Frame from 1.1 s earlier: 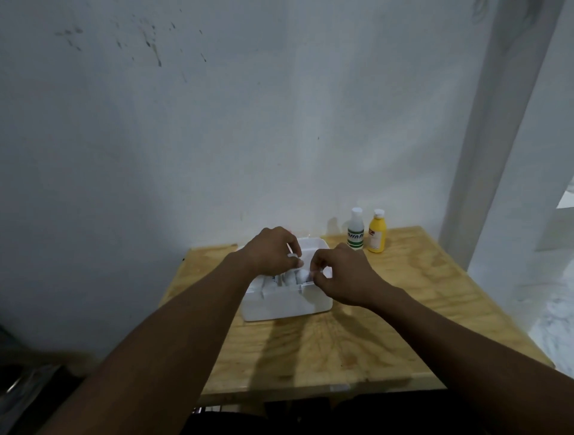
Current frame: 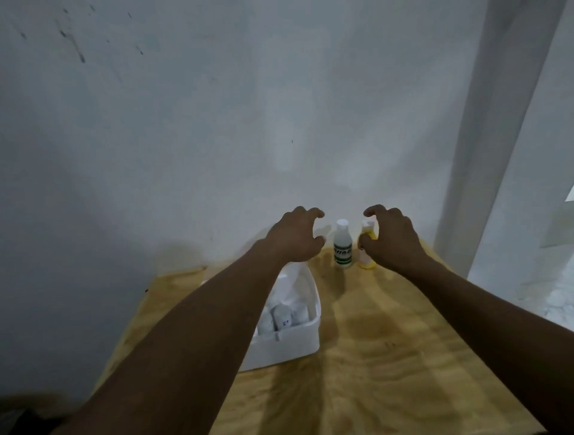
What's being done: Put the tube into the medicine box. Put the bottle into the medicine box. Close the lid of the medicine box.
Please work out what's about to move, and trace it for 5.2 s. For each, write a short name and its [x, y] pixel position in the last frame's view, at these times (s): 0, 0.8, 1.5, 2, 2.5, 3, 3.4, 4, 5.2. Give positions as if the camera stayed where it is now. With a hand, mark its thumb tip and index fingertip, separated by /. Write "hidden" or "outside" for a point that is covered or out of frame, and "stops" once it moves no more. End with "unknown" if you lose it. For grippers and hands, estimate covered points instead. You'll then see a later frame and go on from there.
white bottle with green label: [343, 244] [286, 225] [272, 300] [270, 308] stops
yellow bottle with white cap: [366, 247] [326, 222] [296, 298] [298, 298] [298, 298] [298, 298] hidden hidden hidden
white medicine box with clear lid and red latch: [272, 323] [272, 323] [272, 323] [272, 323] [261, 315] [251, 328] [251, 329] [251, 327] [266, 318]
left hand: [325, 237]/[322, 213] [283, 197]/[279, 188] [282, 281]/[279, 271] [213, 248]/[204, 257] [199, 248]/[207, 265] [168, 255]/[191, 285] [197, 274]/[189, 264] [214, 286]/[207, 267] [209, 283]/[210, 295]
right hand: [362, 238]/[367, 216] [331, 196]/[333, 189] [293, 295]/[289, 283] [303, 236]/[310, 246] [297, 235]/[292, 233] [314, 249]/[301, 254] [269, 293]/[277, 261] [243, 344]/[261, 291] [299, 281]/[312, 281]

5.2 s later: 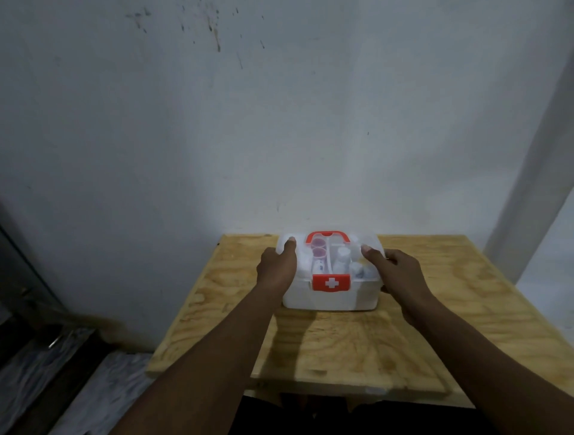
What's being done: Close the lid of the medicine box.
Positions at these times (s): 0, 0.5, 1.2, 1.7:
white medicine box with clear lid and red latch: [330, 273] [382, 274] [376, 264] [364, 230]
left hand: [292, 235]/[283, 249] [353, 245]/[331, 215] [362, 280]/[352, 246] [356, 241]/[344, 217]
right hand: [366, 246]/[372, 253] [417, 251]/[452, 218] [380, 281]/[401, 244] [367, 246]/[385, 215]

